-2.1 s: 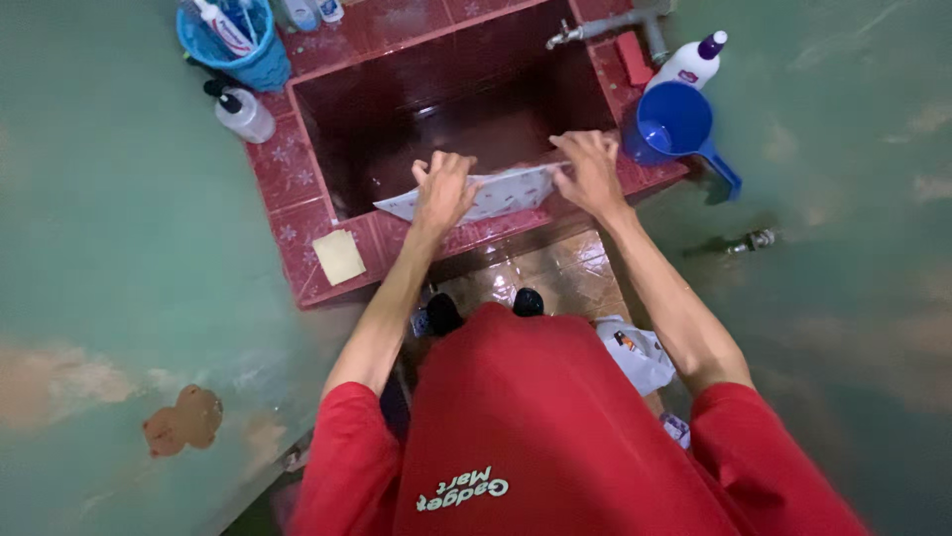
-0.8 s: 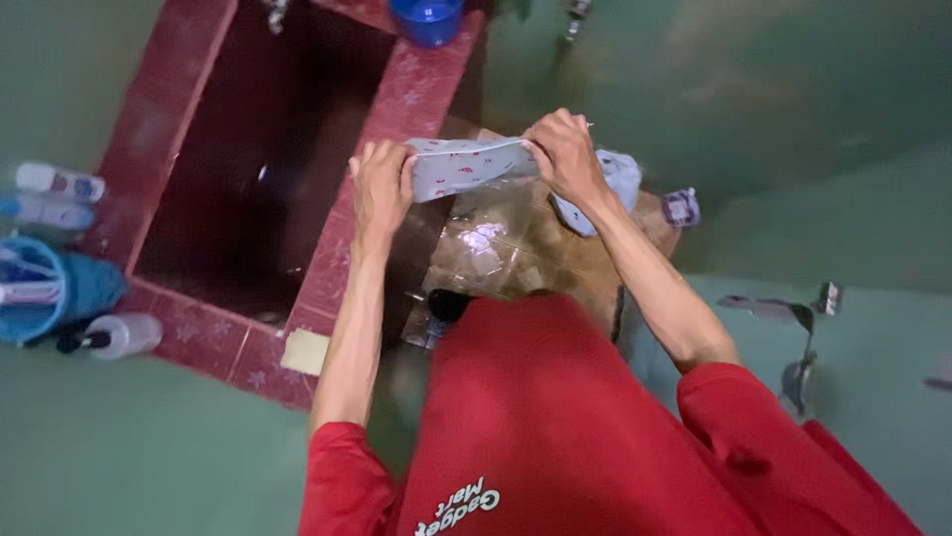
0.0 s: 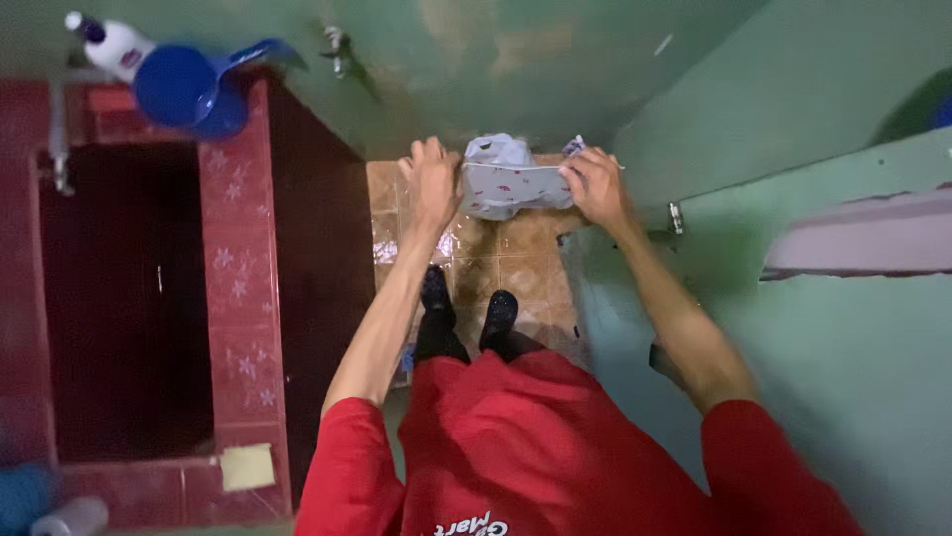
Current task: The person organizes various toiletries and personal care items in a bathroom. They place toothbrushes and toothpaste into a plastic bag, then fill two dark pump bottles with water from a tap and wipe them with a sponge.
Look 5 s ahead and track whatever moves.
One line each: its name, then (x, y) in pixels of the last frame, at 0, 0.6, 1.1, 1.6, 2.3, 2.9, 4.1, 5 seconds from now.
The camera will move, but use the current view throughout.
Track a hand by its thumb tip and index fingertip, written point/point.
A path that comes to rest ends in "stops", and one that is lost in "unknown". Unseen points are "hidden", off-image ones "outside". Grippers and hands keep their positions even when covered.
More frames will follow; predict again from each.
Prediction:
translucent patterned zip pouch: (516, 186) (516, 141) (510, 120) (537, 111) (553, 110) (547, 126) (518, 164) (518, 164)
white plastic shopping bag: (497, 158) (497, 158) (497, 158) (497, 158) (497, 158) (497, 158) (452, 156) (447, 166)
dark pump bottle with white label: hidden hidden hidden (443, 128) (443, 128) (443, 128) (443, 128) (431, 181)
left hand: (453, 171)/(458, 162) (479, 108)/(482, 106) (481, 94)/(483, 92) (519, 77)/(520, 74) (536, 79)/(536, 78) (530, 109)/(541, 97) (405, 133)/(398, 134) (415, 215)/(411, 211)
right hand: (564, 172)/(565, 167) (551, 143)/(552, 142) (548, 118)/(549, 125) (572, 114)/(578, 112) (579, 127)/(585, 123) (565, 137)/(571, 133) (456, 183)/(463, 181) (433, 185)/(443, 178)

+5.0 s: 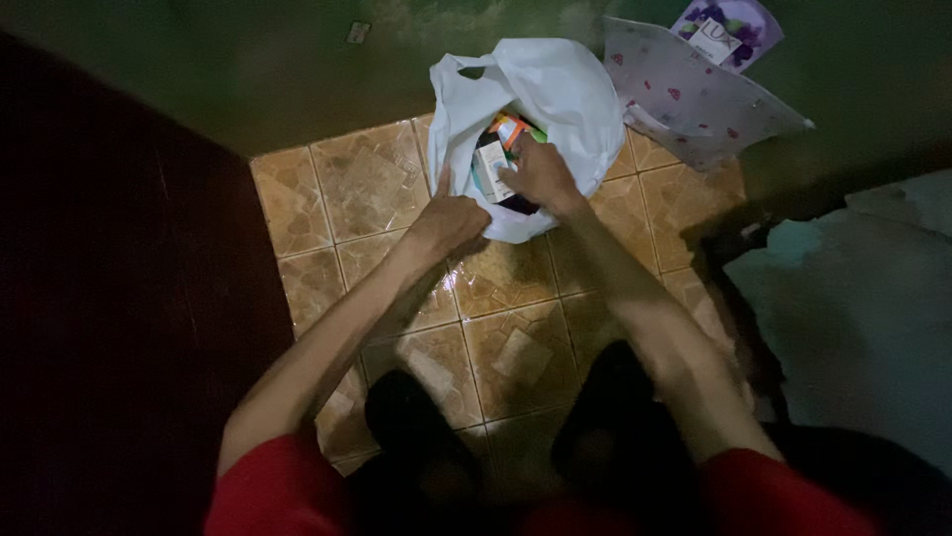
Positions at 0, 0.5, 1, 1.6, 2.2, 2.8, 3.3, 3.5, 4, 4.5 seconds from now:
white plastic shopping bag: (524, 131) (519, 129) (529, 42) stops
dark pump bottle with white label: (494, 167) (538, 114) (488, 107) (425, 110) (458, 136) (456, 129) (453, 129) (446, 96) outside outside
dark pump bottle with white label: hidden hidden hidden hidden (513, 203) (516, 159) (513, 124) (526, 86) outside outside
left hand: (475, 239)/(466, 233) (485, 157)/(474, 128) (484, 141)/(449, 89) (453, 135)/(426, 86) (468, 156)/(440, 108) (463, 150)/(440, 98) (462, 146)/(435, 92) (459, 117)/(425, 57) outside outside
right hand: (502, 176)/(519, 156) (525, 125)/(580, 72) (511, 100)/(495, 109) (515, 200)/(525, 191) (518, 208)/(513, 195) (508, 172)/(529, 127) (507, 144)/(537, 89) (514, 115)/(547, 51) outside (21, 159)/outside

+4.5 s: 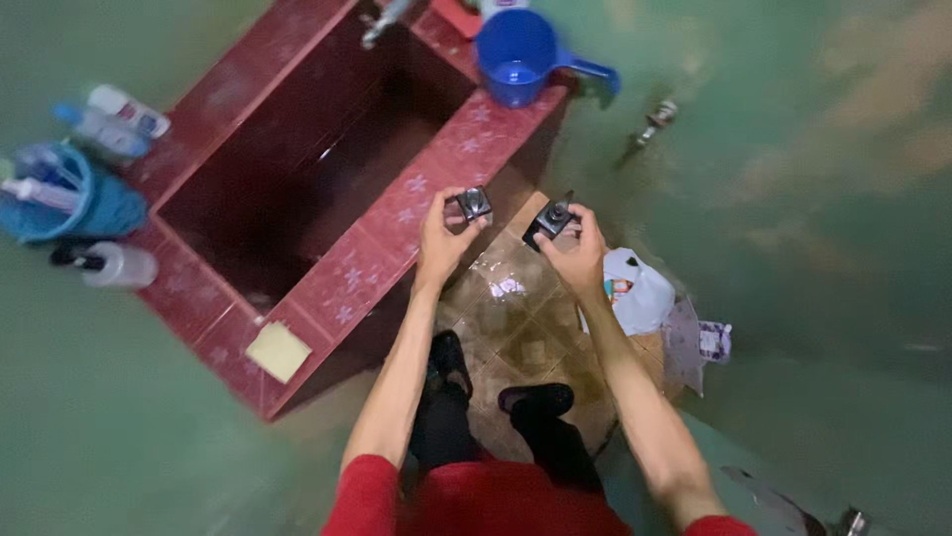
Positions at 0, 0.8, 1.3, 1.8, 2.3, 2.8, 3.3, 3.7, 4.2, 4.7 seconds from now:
dark pump bottle with white label: (474, 205) (412, 213) (420, 164) stops
dark pump bottle with white label: (549, 223) (465, 174) (472, 160) (480, 144) (576, 108) (671, 128) (676, 140) (666, 136) (663, 133) (687, 150)
left hand: (485, 221)/(465, 190) (421, 224)/(395, 203) (423, 228)/(389, 214) (485, 193)/(469, 170) (577, 139)/(558, 91) (677, 132)/(664, 98) (670, 114)/(661, 120) (666, 110)/(643, 108) (661, 115)/(627, 112) (680, 121)/(693, 114)
right hand: (540, 237)/(570, 208) (452, 189)/(475, 163) (477, 186)/(493, 134) (482, 163)/(486, 128) (572, 126)/(590, 99) (722, 78)/(720, 64) (706, 137)/(713, 123) (683, 143)/(688, 129) (660, 138)/(679, 122) (681, 163)/(682, 160)

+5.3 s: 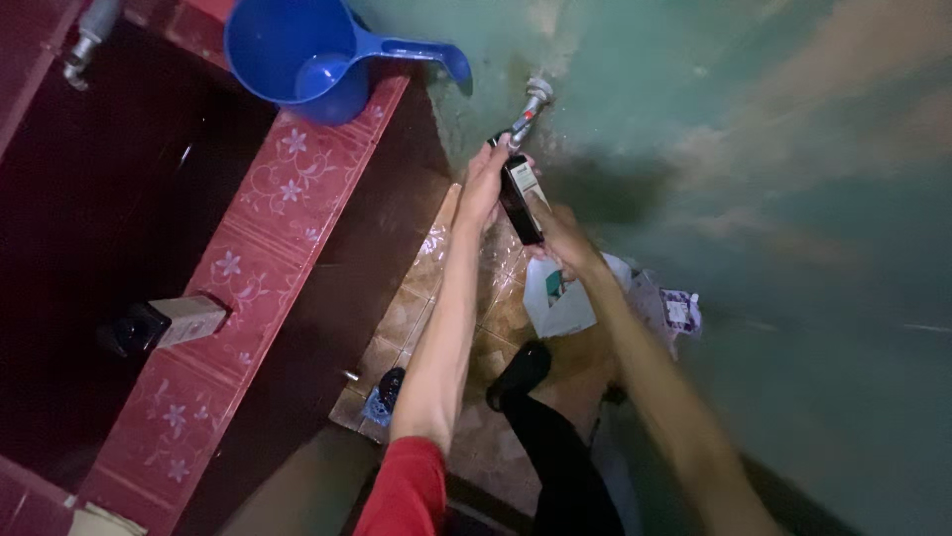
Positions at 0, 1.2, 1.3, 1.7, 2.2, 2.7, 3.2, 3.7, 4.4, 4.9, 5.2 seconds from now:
dark pump bottle with white label: (522, 197) (505, 158) (501, 152) (495, 154) (506, 144) (493, 137) (492, 135) (493, 101) (499, 126) stops
left hand: (505, 138)/(516, 145) (493, 153)/(487, 154) (485, 142)/(479, 150) (475, 150)/(477, 143) (469, 140)/(451, 136) (477, 132)/(451, 121) (458, 117)/(437, 125) (449, 89)/(456, 87) (468, 80)/(467, 80) (467, 91)/(465, 102) (466, 105)/(477, 104)
right hand: (530, 195)/(520, 223) (513, 180)/(525, 140) (495, 202)/(500, 159) (506, 173)/(522, 140) (510, 163)/(533, 128) (499, 190)/(504, 136) (503, 178)/(505, 124) (506, 158)/(507, 97) (504, 159)/(518, 100) (520, 157)/(512, 106) (499, 157)/(502, 104)

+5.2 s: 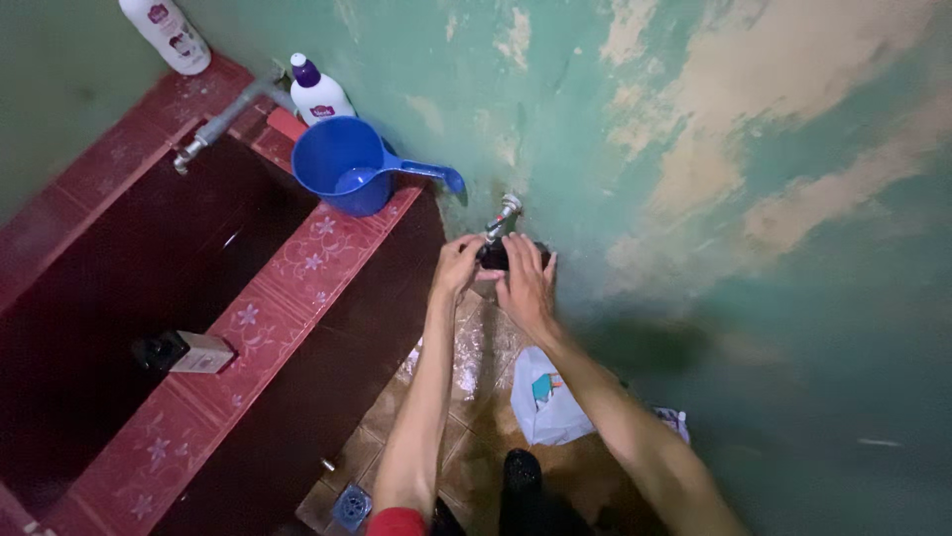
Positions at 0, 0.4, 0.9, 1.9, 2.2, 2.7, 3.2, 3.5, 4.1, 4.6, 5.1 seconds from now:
dark pump bottle with white label: (504, 256) (489, 255) (481, 248) (503, 286) (493, 281) (489, 282) (464, 253) (471, 263) (402, 290) (261, 337) (233, 340)
left hand: (480, 239)/(490, 239) (469, 246)/(475, 240) (457, 232)/(457, 227) (488, 251)/(488, 244) (459, 237)/(483, 249) (466, 249)/(478, 254) (463, 251)/(459, 242) (479, 269)/(466, 255) (412, 302)/(383, 276) (273, 372)/(235, 342) (184, 403)/(89, 393)
right hand: (502, 279)/(507, 239) (490, 262)/(508, 230) (481, 272)/(495, 236) (522, 279)/(502, 291) (507, 277)/(501, 277) (508, 273)/(499, 277) (481, 278)/(486, 251) (495, 260)/(509, 236) (441, 259)/(453, 240) (278, 363)/(271, 313) (233, 366)/(234, 315)

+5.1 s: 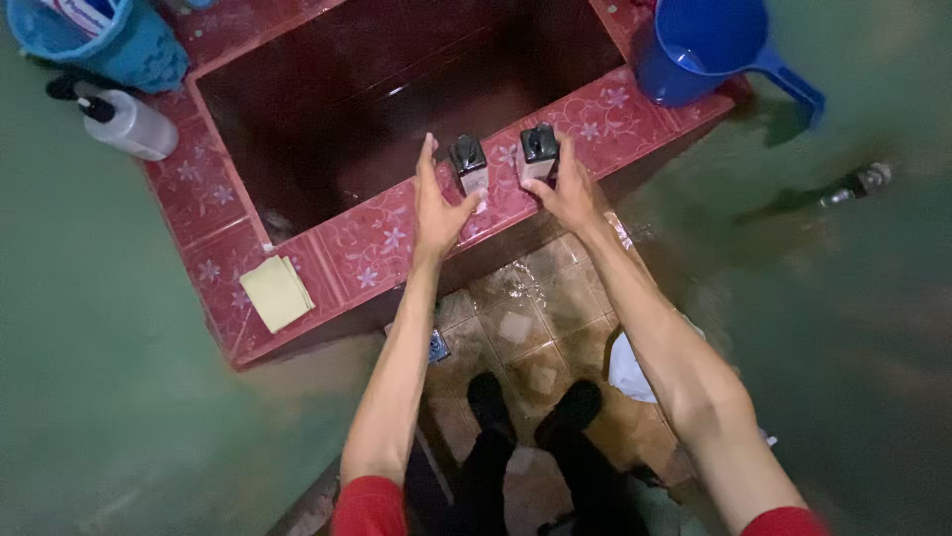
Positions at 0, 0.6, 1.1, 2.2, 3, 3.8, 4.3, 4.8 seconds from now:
dark pump bottle with white label: (470, 167) (585, 225) (753, 228) (804, 253) (777, 269) (784, 198) (783, 215) (813, 244)
dark pump bottle with white label: (537, 158) (562, 152) stops
left hand: (478, 195)/(427, 141) (600, 250)/(583, 208) (765, 236)/(754, 213) (812, 216)/(819, 210) (783, 208)/(774, 220) (791, 190)/(771, 168) (795, 208)/(778, 182) (809, 231)/(797, 191)
right hand: (524, 182)/(551, 133) (686, 204)/(700, 183) (934, 197)/outside (833, 274)/(825, 259) (812, 282)/(807, 279) (780, 256)/(809, 221) (793, 235)/(838, 214) (810, 260)/(844, 259)

